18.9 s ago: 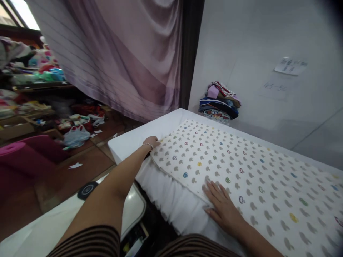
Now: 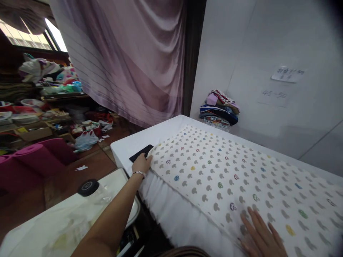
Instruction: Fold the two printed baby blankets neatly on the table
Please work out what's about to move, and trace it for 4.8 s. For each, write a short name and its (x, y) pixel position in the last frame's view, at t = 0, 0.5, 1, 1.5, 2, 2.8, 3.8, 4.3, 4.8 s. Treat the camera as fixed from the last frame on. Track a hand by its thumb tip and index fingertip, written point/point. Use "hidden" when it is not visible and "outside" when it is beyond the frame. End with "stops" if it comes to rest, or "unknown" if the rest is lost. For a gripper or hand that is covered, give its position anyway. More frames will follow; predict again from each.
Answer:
white mushroom-print baby blanket: (244, 175) (232, 171) (232, 172) (232, 172) (232, 171) (241, 175) (254, 182) (260, 190) (271, 197)
left hand: (151, 155)/(146, 154) (150, 155)/(149, 158) (154, 154)/(151, 157) (151, 151)/(150, 155) (149, 153)/(149, 154) (149, 151)/(148, 151) (153, 144)/(149, 146) (204, 145)/(203, 144) (251, 215)/(257, 213)
right hand: (246, 245)/(243, 218) (214, 233)/(209, 209) (214, 233)/(210, 209) (215, 229)/(210, 209) (215, 229)/(210, 209) (203, 226)/(200, 200) (201, 227)/(200, 196) (228, 188)/(222, 182) (259, 201)/(252, 204)

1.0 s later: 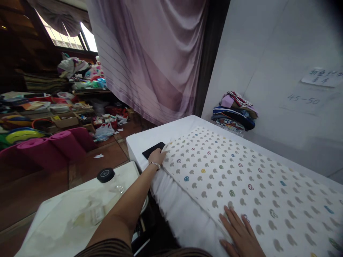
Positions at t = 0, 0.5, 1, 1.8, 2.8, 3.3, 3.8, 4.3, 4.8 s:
white mushroom-print baby blanket: (255, 182) (255, 181) (255, 181) (266, 186) (280, 197) (284, 206) (294, 215) (300, 220) (295, 217)
left hand: (166, 151)/(163, 154) (163, 148)/(162, 151) (161, 150)/(161, 151) (161, 148)/(160, 148) (166, 141)/(162, 143) (218, 148)/(217, 146) (267, 231)/(275, 229) (268, 237)/(269, 236) (267, 226)/(268, 229)
right hand: (223, 241)/(220, 215) (224, 238)/(221, 216) (224, 237)/(221, 216) (211, 231)/(210, 204) (211, 232)/(211, 200) (243, 198)/(236, 190) (279, 217)/(270, 219) (270, 224)/(264, 213) (260, 189)/(258, 186)

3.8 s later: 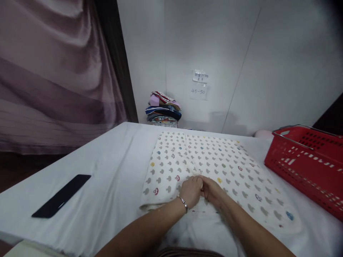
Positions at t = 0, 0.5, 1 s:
left hand: (198, 190)/(202, 184) (198, 194)/(199, 192) (195, 187)/(196, 189)
right hand: (199, 176)/(197, 181) (196, 184)/(193, 179) (189, 164)/(188, 163)

